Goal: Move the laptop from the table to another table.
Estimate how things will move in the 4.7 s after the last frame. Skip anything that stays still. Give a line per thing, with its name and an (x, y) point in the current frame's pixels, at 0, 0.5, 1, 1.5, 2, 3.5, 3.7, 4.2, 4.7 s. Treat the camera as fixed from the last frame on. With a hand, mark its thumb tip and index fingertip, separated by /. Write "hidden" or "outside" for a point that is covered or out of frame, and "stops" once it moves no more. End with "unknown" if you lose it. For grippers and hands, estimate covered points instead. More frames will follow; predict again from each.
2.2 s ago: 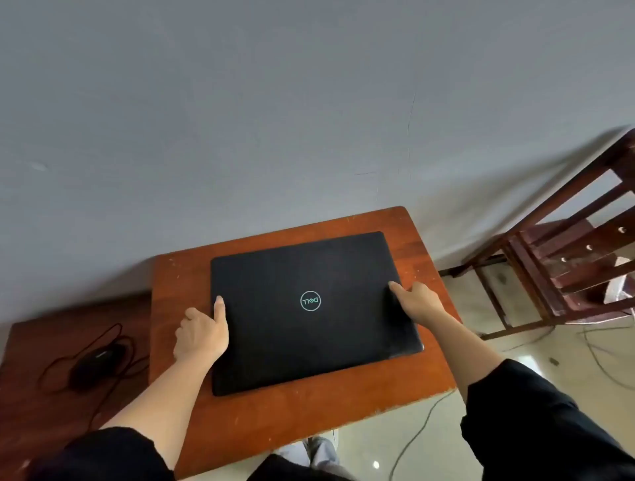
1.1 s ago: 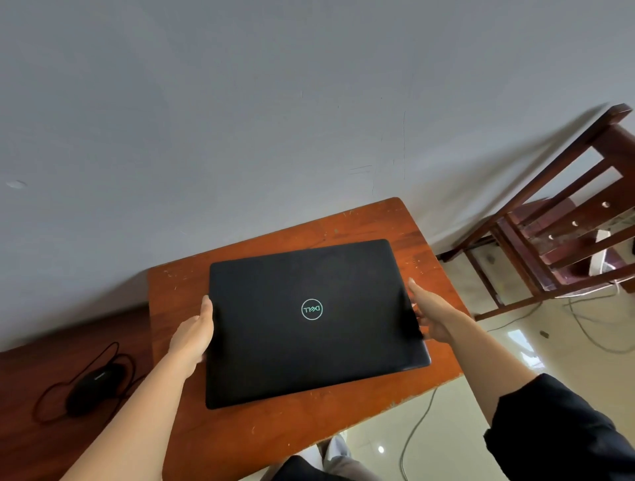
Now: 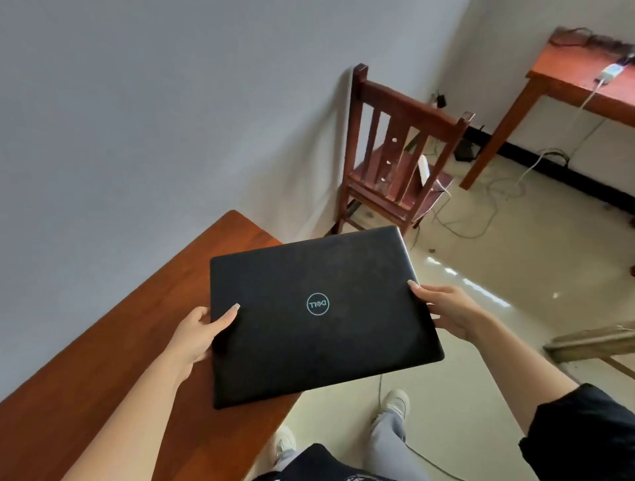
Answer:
black Dell laptop: (319, 313) (528, 272) (615, 214) outside outside outside stops
left hand: (240, 304)/(225, 307) (453, 251)/(430, 245) (552, 186)/(529, 185) (617, 115)/(592, 119) outside outside outside outside outside
right hand: (408, 286)/(403, 294) (631, 269)/(617, 281) outside outside outside outside outside outside outside

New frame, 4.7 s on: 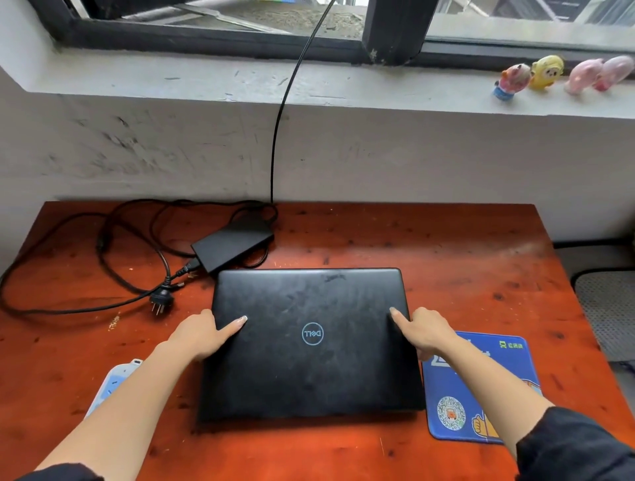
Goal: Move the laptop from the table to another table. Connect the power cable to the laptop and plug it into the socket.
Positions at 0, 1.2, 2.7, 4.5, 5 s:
black Dell laptop: (313, 342) (311, 365) (245, 335) stops
black power cable with adapter: (218, 249) (218, 249) (215, 251) (170, 256) (201, 246)
left hand: (246, 317)/(210, 328) (227, 341)/(201, 352) (144, 294)/(142, 305) unknown
right hand: (393, 306)/(413, 339) (371, 325)/(385, 317) (165, 314)/(174, 307) (44, 336)/(42, 345) (160, 273)/(150, 282)

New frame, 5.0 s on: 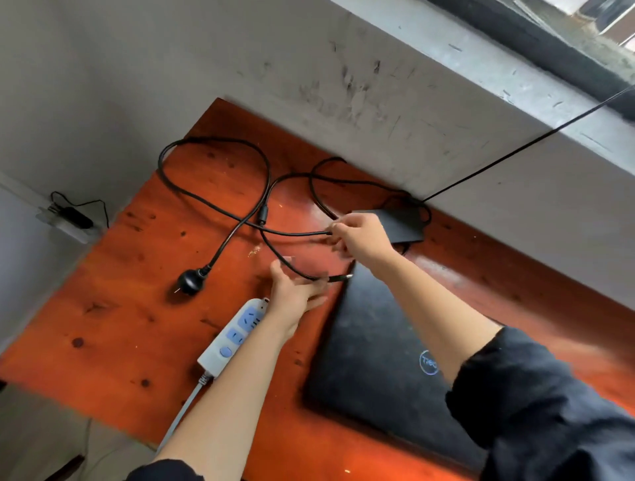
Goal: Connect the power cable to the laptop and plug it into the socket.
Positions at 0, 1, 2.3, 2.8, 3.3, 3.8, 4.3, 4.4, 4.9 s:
black power cable with adapter: (382, 224) (366, 225) (371, 225) (371, 225) (370, 225) (367, 228) (352, 233) (353, 234) (359, 244)
left hand: (326, 282)/(298, 259) (329, 250)/(294, 228) (331, 258)/(326, 268) (336, 255)/(326, 262) (337, 252)/(327, 271) (231, 264)/(235, 278) (222, 315)/(218, 317) (227, 322)/(222, 318) (251, 346)/(220, 312)
right hand: (335, 232)/(327, 237) (377, 274)/(384, 271) (377, 272)/(384, 270) (378, 272)/(383, 269) (377, 269)/(383, 273) (276, 250)/(281, 243) (206, 246)/(215, 257) (217, 244)/(224, 253) (264, 300)/(256, 298)

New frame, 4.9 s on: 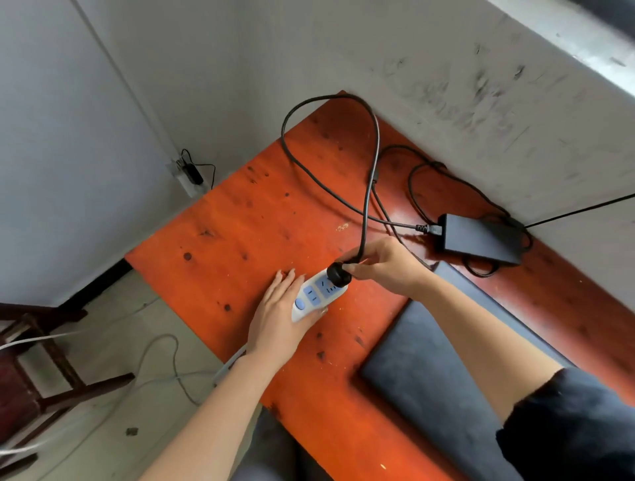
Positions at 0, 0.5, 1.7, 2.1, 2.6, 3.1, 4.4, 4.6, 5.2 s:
black power cable with adapter: (459, 235) (455, 242) (448, 239) (448, 236) (446, 234) (445, 231) (443, 231) (447, 235) (479, 268)
left hand: (323, 307)/(302, 269) (322, 307)/(302, 271) (315, 309)/(295, 275) (316, 308)/(297, 276) (316, 308)/(297, 274) (315, 313)/(298, 280) (314, 314)/(299, 289) (315, 314)/(298, 284) (256, 351)/(237, 324)
right hand: (348, 266)/(340, 263) (347, 264)/(338, 262) (332, 277)/(338, 278) (332, 277)/(336, 276) (318, 269)/(349, 283) (325, 273)/(344, 289) (334, 284)/(337, 294) (333, 283)/(336, 295) (305, 336)/(308, 314)

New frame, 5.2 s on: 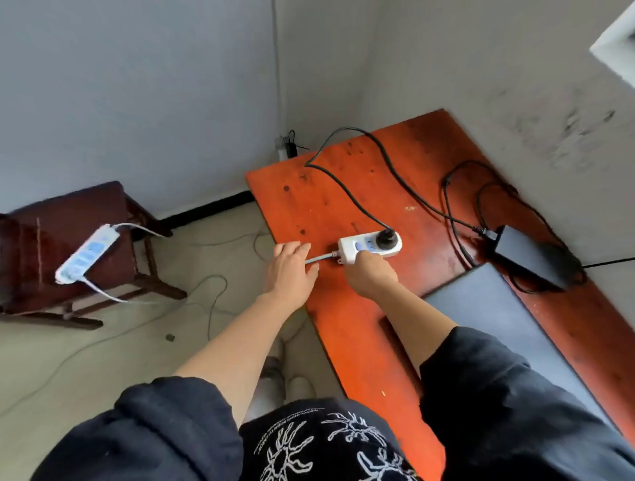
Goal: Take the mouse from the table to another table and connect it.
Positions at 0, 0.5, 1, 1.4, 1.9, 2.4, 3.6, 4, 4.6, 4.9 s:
left hand: (316, 259)/(306, 238) (65, 344)/(70, 328) outside outside unknown
right hand: (354, 264)/(359, 256) (121, 310)/(133, 291) outside outside unknown

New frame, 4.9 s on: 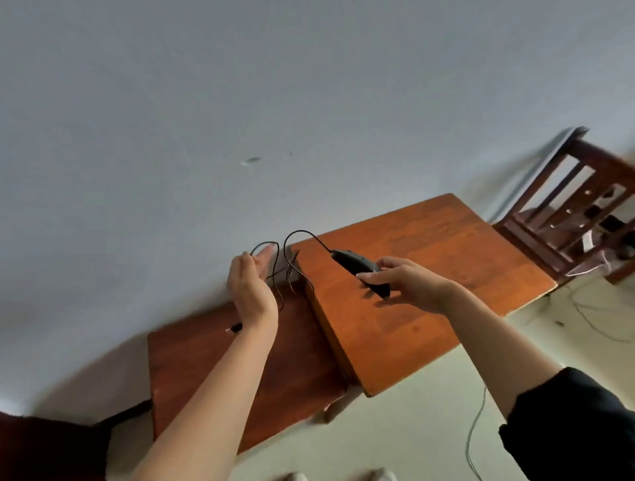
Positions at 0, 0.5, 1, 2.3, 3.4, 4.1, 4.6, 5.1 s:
black wired mouse: (360, 270) outside outside outside outside outside outside outside
left hand: (249, 258)/(262, 265) (526, 209)/(550, 218) outside outside outside outside outside outside
right hand: (361, 281)/(364, 278) outside/(611, 285) outside outside outside outside outside outside

